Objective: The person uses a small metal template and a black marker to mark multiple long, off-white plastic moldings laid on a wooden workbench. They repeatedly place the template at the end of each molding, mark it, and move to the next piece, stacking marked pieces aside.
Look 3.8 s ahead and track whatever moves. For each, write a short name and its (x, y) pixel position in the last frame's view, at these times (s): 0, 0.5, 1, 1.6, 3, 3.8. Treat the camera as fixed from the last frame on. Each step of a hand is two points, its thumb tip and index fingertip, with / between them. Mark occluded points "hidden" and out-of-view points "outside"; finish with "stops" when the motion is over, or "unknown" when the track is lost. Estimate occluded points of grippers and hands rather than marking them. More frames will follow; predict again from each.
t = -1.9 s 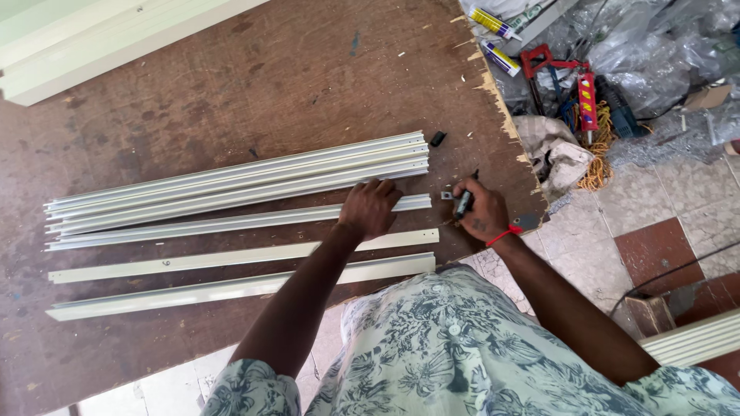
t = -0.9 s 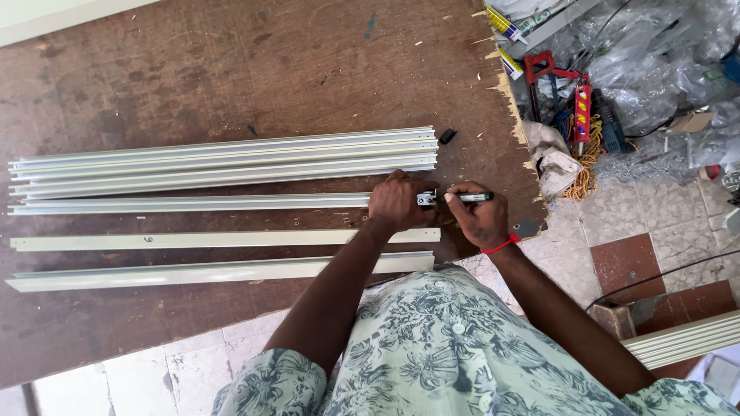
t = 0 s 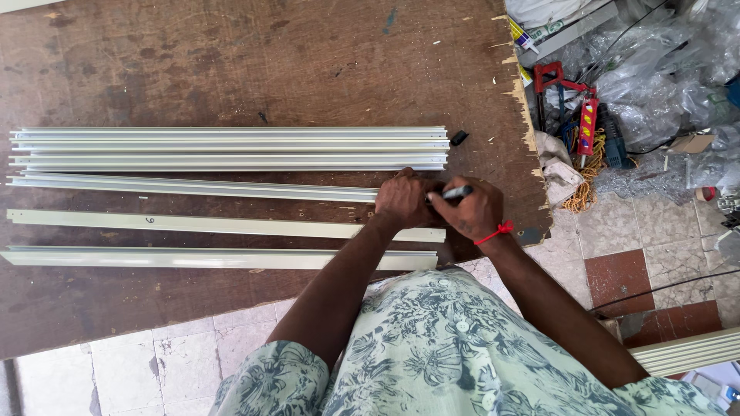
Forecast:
black marker: (453, 193) (478, 195) (509, 202) (479, 203) (457, 217) (445, 215)
small metal template: (441, 198) (457, 194) (490, 196) (459, 202) (430, 214) hidden
long off-white plastic molding: (222, 188) (237, 186) (248, 177) (231, 179) stops
long off-white plastic molding: (225, 225) (225, 225) (225, 225) (239, 209) (226, 206) (223, 206)
left hand: (438, 208)/(439, 183) (419, 201)/(431, 159) (415, 198)/(421, 130) (402, 232)/(407, 201) (434, 228)/(440, 201) (431, 220)/(436, 198)
right hand: (438, 195)/(450, 193) (462, 203)/(471, 192) (494, 207)/(504, 197) (465, 212)/(474, 199) (442, 218)/(447, 210) (434, 218)/(438, 207)

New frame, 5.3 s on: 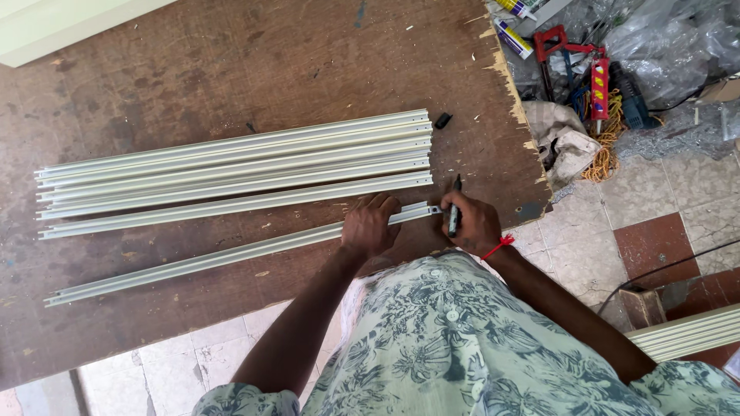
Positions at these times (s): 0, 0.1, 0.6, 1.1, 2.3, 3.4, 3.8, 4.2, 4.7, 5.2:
black marker: (454, 208) (450, 210) (463, 210) (434, 221) (501, 201) (447, 147) (401, 180) (381, 212) (375, 214) (397, 144)
small metal template: (434, 209) (430, 211) (420, 215) (416, 217) (480, 191) (450, 185) hidden hidden hidden hidden
black marker cap: (442, 120) (442, 120) (442, 120) (442, 120) (442, 120) hidden hidden (347, 189) (376, 188) (407, 115)
long off-white plastic molding: (240, 253) (240, 254) (230, 259) (222, 260) (227, 252) (185, 251) stops
left hand: (397, 226)/(394, 210) (401, 227)/(397, 210) (431, 229)/(425, 200) (423, 223)/(422, 202) (342, 224)/(351, 200) (354, 241)/(352, 230) (372, 214)/(371, 204) (335, 204)/(331, 184) (380, 233)/(358, 180) (348, 219)/(325, 188)
right hand: (446, 222)/(447, 204) (443, 225)/(442, 206) (444, 211)/(443, 201) (430, 224)/(424, 212) (486, 202)/(494, 189) (439, 157)/(441, 125) (403, 192)/(400, 172) (360, 210)/(357, 194) (359, 215)/(354, 194) (387, 162)/(407, 161)

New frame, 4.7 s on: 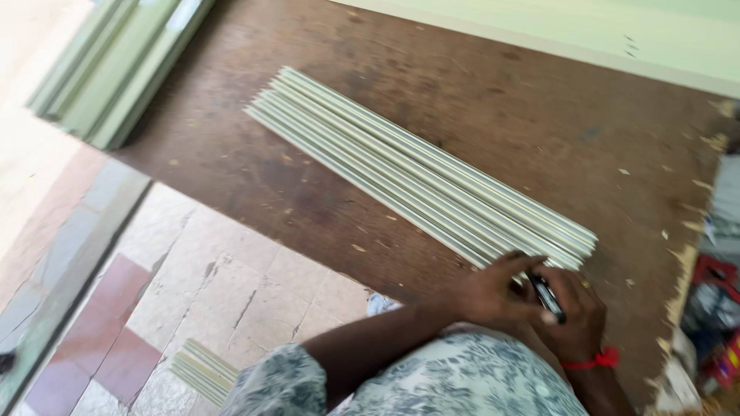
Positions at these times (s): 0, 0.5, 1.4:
black marker: (545, 296) (579, 256) hidden
black marker cap: (530, 274) (588, 238) hidden
long off-white plastic molding: (387, 203) (387, 203) (326, 213)
bunch of off-white plastic moldings: (410, 180) (410, 180) (379, 171)
left hand: (545, 315)/(542, 258) (520, 282)/(497, 242) (336, 350)/(334, 340)
right hand: (528, 286)/(539, 267) (560, 262)/(575, 275) (449, 267)/(459, 218)

